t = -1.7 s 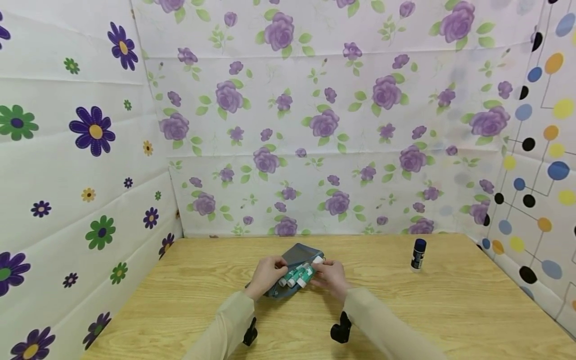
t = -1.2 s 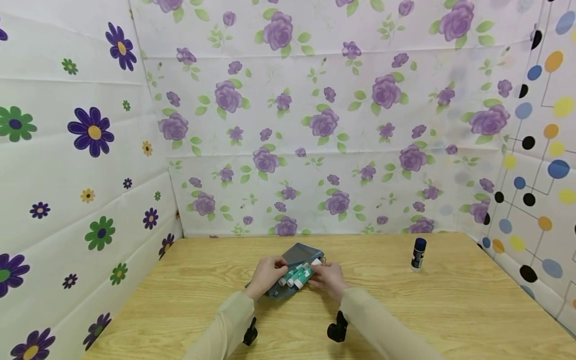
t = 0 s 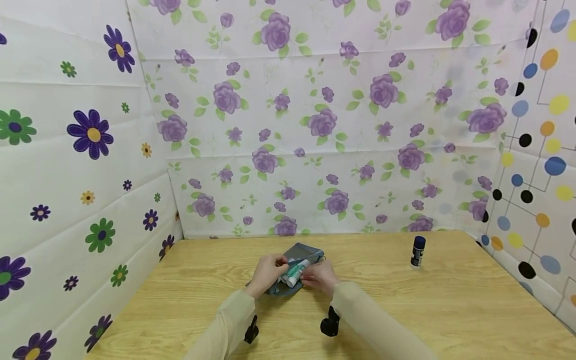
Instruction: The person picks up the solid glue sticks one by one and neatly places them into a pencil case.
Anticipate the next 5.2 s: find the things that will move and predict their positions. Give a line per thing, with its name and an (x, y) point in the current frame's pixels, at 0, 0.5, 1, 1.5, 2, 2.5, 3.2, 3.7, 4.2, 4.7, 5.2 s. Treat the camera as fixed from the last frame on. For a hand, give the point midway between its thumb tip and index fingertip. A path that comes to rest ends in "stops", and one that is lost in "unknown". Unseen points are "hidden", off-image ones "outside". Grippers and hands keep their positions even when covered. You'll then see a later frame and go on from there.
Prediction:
right hand: (300, 269) (302, 268) (319, 259) (342, 255) (367, 249) (380, 248) (397, 248) (407, 249) (417, 247) (415, 241) (410, 241)

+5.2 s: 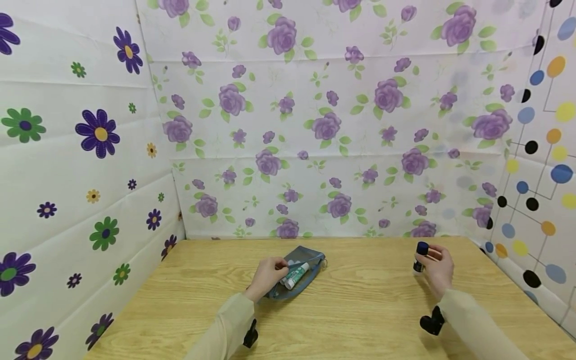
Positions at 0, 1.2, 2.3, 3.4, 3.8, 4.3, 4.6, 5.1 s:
dark blue glue stick: (420, 258) (414, 259) (386, 256) (361, 260) (354, 260) (346, 261) (340, 262) (333, 262)
right hand: (413, 246) (409, 245) (385, 243) (361, 246) (354, 247) (347, 249) (343, 250) (336, 250)

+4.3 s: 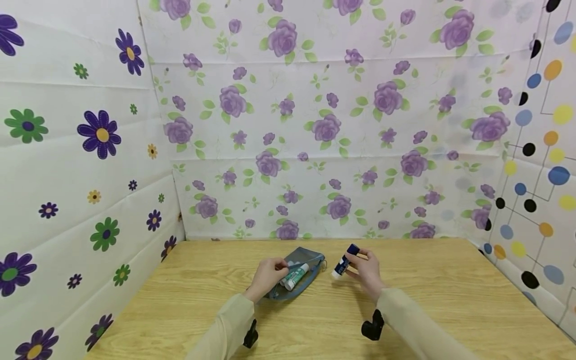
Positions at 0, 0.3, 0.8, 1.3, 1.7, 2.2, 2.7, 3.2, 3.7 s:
dark blue glue stick: (346, 262) (341, 263) (333, 263) (326, 264) (320, 268) (310, 274) (306, 277) stops
right hand: (347, 250) (343, 251) (336, 251) (329, 253) (323, 257) (313, 263) (308, 265) (307, 268) (306, 272)

